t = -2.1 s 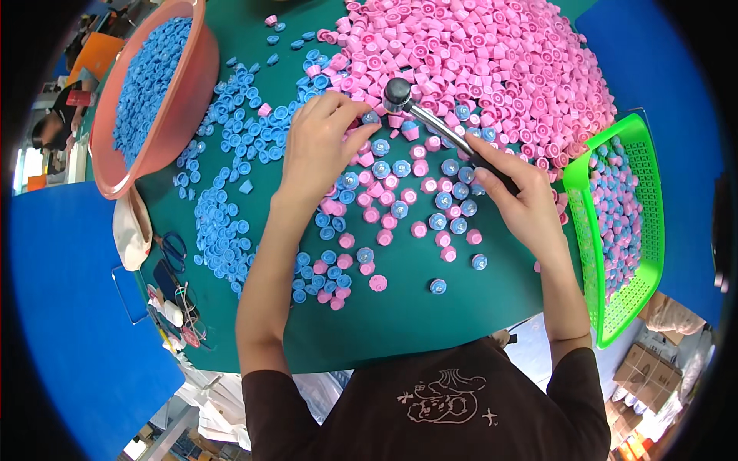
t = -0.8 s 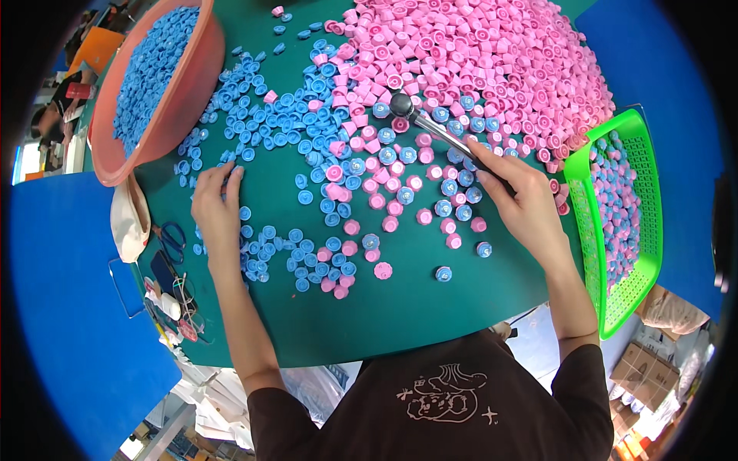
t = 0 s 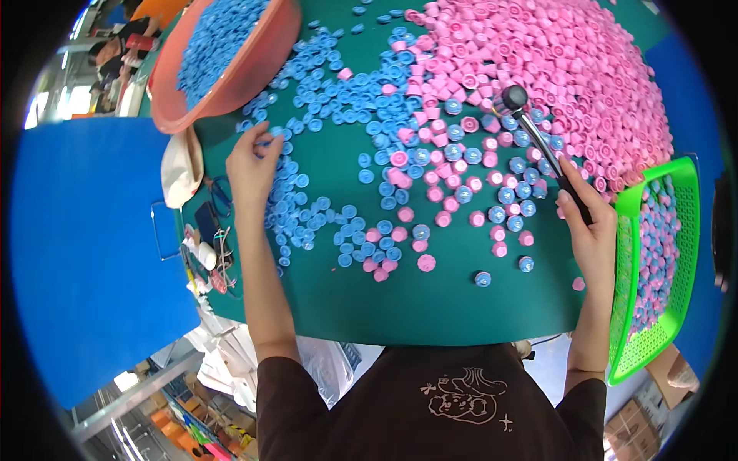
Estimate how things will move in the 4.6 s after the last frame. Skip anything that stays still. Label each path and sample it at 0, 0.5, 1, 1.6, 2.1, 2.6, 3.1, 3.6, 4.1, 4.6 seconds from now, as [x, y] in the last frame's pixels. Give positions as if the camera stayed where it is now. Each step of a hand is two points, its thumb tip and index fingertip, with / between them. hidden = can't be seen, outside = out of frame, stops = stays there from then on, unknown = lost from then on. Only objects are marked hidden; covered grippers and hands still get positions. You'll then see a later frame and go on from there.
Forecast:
small mallet with black handle: [547, 152] [539, 154] [535, 153] [531, 153] [523, 155] [548, 187] [499, 193] [511, 206] [515, 203] [514, 199]
blue plastic cap: [277, 131] [297, 125] [325, 147] [464, 121] stops
blue plastic cap: hidden hidden hidden hidden hidden hidden [324, 200] [325, 193] [331, 181] [412, 177]
left hand: [281, 137]/[268, 128] [312, 128]/[304, 122] [324, 159]/[318, 144] [460, 130]/[454, 112] [446, 123]/[439, 106] [306, 196]/[298, 188] [324, 208]/[317, 197] [330, 200]/[320, 188] [333, 190]/[327, 176] [412, 190]/[407, 171]
right hand: [560, 197]/[559, 161] [554, 198]/[555, 160] [553, 198]/[553, 161] [552, 201]/[552, 162] [546, 207]/[544, 166] [561, 232]/[564, 194] [527, 236]/[520, 198] [534, 250]/[530, 214] [536, 248]/[533, 212] [535, 243]/[536, 206]

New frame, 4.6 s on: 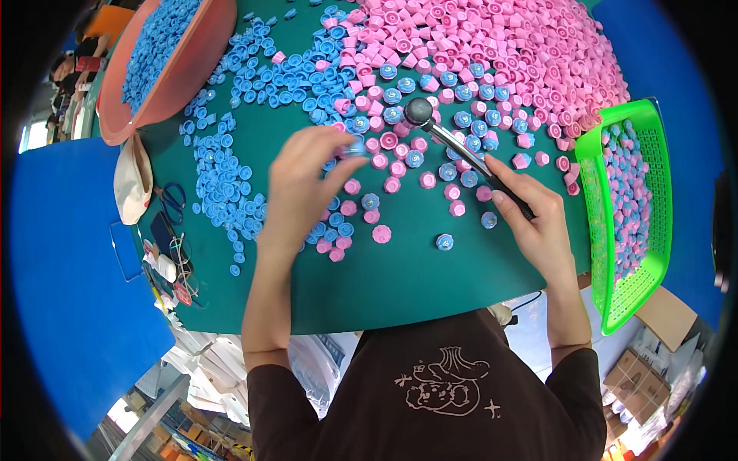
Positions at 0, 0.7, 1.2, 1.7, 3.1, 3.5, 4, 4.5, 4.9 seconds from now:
small mallet with black handle: [466, 154] [444, 167] [478, 157] [468, 163] [428, 93] [423, 89] [442, 96] [473, 107] [460, 112]
blue plastic cap: [355, 146] [375, 143] [389, 140] [389, 138] hidden hidden hidden hidden hidden
blue plastic cap: hidden hidden hidden hidden [267, 171] [268, 174] [312, 106] [364, 96] [372, 85]
left hand: [357, 160]/[348, 141] [340, 155]/[333, 130] [384, 154]/[381, 138] [390, 152]/[383, 132] [268, 175]/[260, 169] [272, 182]/[262, 171] [321, 116]/[315, 96] [369, 103]/[369, 85] [375, 95]/[370, 70]
right hand: [496, 197]/[491, 158] [487, 210]/[477, 169] [499, 201]/[493, 161] [495, 207]/[492, 167] [465, 133]/[449, 96] [462, 127]/[444, 90] [479, 137]/[468, 99] [498, 150]/[491, 110] [490, 155]/[481, 118]

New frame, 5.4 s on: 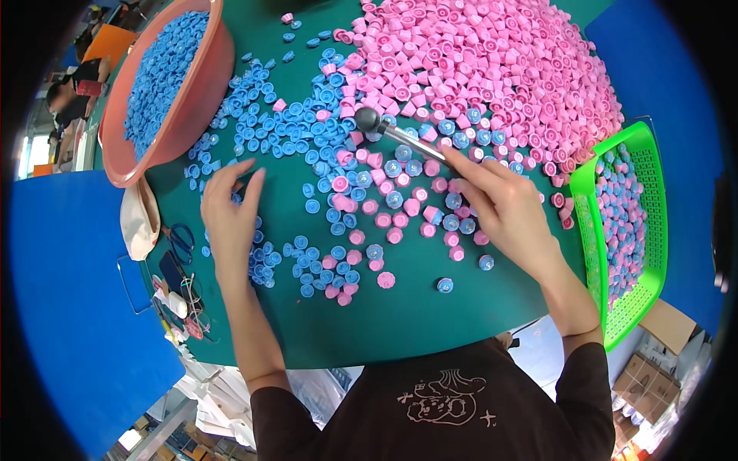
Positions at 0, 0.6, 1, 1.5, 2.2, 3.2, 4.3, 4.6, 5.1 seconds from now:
small mallet with black handle: [424, 148] [445, 143] [439, 162] [422, 169] [455, 161] [424, 188] [459, 178] [461, 183] [439, 187]
blue plastic cap: hidden hidden [250, 217] [275, 227] [364, 149] hidden hidden hidden hidden
blue plastic cap: hidden hidden hidden hidden hidden [256, 215] [361, 174] [383, 166] hidden
left hand: [260, 178]/[249, 166] [241, 209]/[233, 204] [249, 224]/[241, 215] [278, 229]/[268, 220] [365, 160]/[356, 146] [258, 223]/[245, 215] [358, 182]/[349, 151] [383, 175]/[381, 144] [282, 189]/[270, 174]
right hand: [469, 188]/[449, 150] [476, 184]/[463, 146] [479, 200]/[463, 161] [467, 202]/[448, 166] [488, 204]/[480, 166] [470, 222]/[448, 188] [491, 218]/[482, 181] [492, 222]/[483, 185] [477, 220]/[457, 189]

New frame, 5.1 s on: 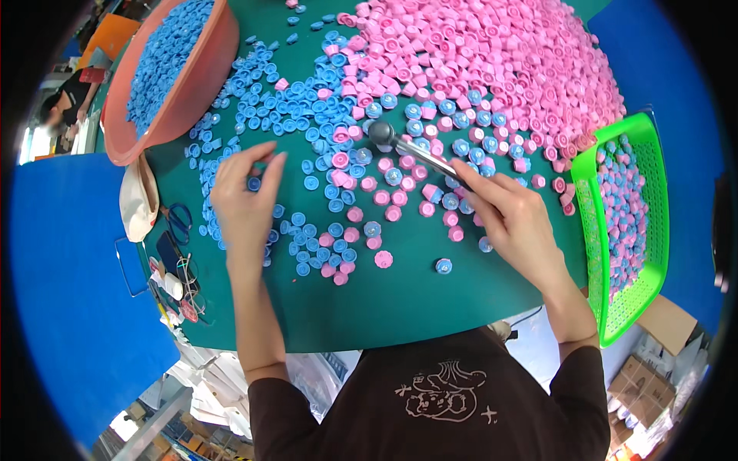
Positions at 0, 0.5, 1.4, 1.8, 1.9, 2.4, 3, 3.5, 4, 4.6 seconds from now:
small mallet with black handle: [438, 165] [394, 175] [507, 114] [477, 101] [475, 100] [470, 103] [456, 89] [509, 96] [487, 119] [509, 107]
blue plastic cap: hidden [255, 195] [260, 166] [399, 73] [403, 73] stops
blue plastic cap: hidden hidden hidden hidden hidden hidden hidden hidden [259, 108] [442, 76]
left hand: [279, 165]/[268, 149] [264, 196]/[255, 188] [263, 174]/[254, 162] [394, 89]/[394, 70] [398, 83]/[400, 66] [396, 83]/[395, 69] [251, 126]/[244, 116] [250, 134]/[240, 125] [260, 114]/[248, 108] [433, 89]/[434, 71]
right hand: [476, 200]/[456, 166] [442, 208]/[417, 174] [522, 156]/[521, 119] [502, 141]/[497, 105] [501, 142]/[496, 107] [494, 141]/[487, 108] [484, 128]/[474, 94] [521, 143]/[520, 108] [515, 158]/[508, 124] [526, 147]/[525, 116]

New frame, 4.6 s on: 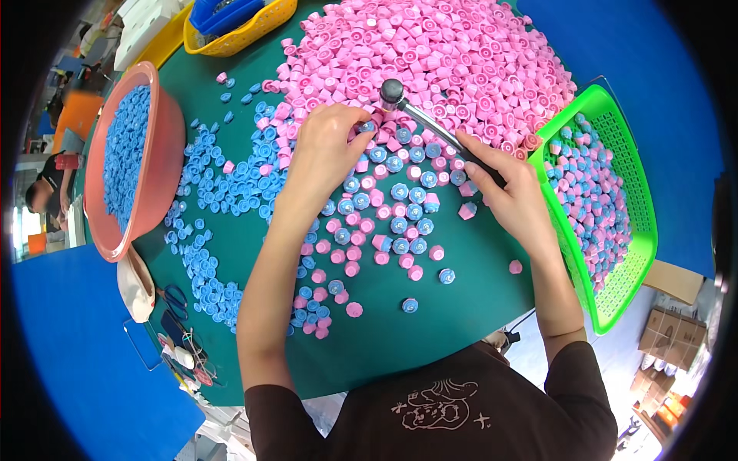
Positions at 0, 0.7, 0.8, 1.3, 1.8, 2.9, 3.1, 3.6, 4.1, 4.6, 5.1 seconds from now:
small mallet with black handle: [444, 134] [421, 148] [418, 146] [488, 145] [429, 152] [460, 149] [464, 149] [457, 154] [453, 156] [431, 146] [516, 162]
blue plastic cap: hidden hidden hidden hidden hidden [240, 220] [236, 215] [382, 133] [384, 131] [380, 133] hidden
left hand: [368, 136]/[365, 118] [316, 138]/[307, 123] [273, 164]/[263, 151] [236, 228]/[225, 213] [249, 198]/[239, 188] [243, 224]/[233, 213] [245, 217]/[232, 207] [385, 143]/[376, 128] [387, 143]/[379, 125] [233, 206]/[222, 195] [239, 273]/[231, 268]
right hand: [470, 169]/[463, 137] [457, 181]/[442, 149] [456, 180]/[440, 148] [502, 191]/[500, 157] [461, 186]/[449, 155] [482, 186]/[477, 150] [484, 186]/[479, 150] [477, 191]/[472, 157] [475, 190]/[468, 159] [466, 185]/[454, 150] [526, 213]/[527, 178]

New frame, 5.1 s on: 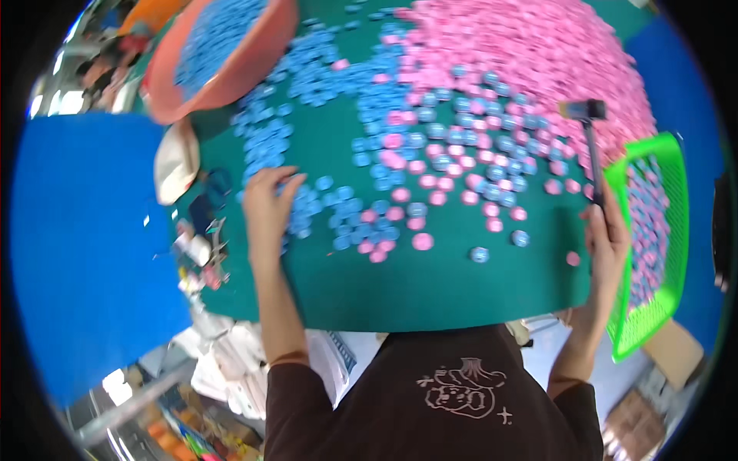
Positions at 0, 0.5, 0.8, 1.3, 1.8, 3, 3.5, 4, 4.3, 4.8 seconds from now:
small mallet with black handle: [594, 161] [595, 227] [565, 243] [601, 227] [592, 219] [481, 172] [460, 164] [427, 171] [446, 161] [424, 181]
blue plastic cap: hidden hidden [286, 186] [438, 163] [565, 158] [376, 171] [385, 182] [324, 174] [343, 187] [349, 181]
small pink plastic cup: hidden hidden hidden hidden hidden [384, 159] [382, 158] [340, 175] [340, 175] hidden
left hand: [297, 178]/[289, 171] [295, 191]/[289, 184] [290, 189]/[279, 183] [441, 177]/[438, 153] [563, 171]/[565, 150] [378, 180]/[370, 160] [385, 194]/[384, 175] [330, 183]/[322, 165] [342, 196]/[336, 178] [354, 190]/[344, 176]
right hand: [591, 208]/[599, 179] [584, 262]/[595, 235] [562, 278]/[574, 248] [592, 260]/[605, 238] [580, 255]/[600, 230] [510, 212]/[504, 176] [492, 202]/[485, 166] [466, 201]/[452, 169] [481, 196]/[469, 161] [461, 212]/[447, 178]

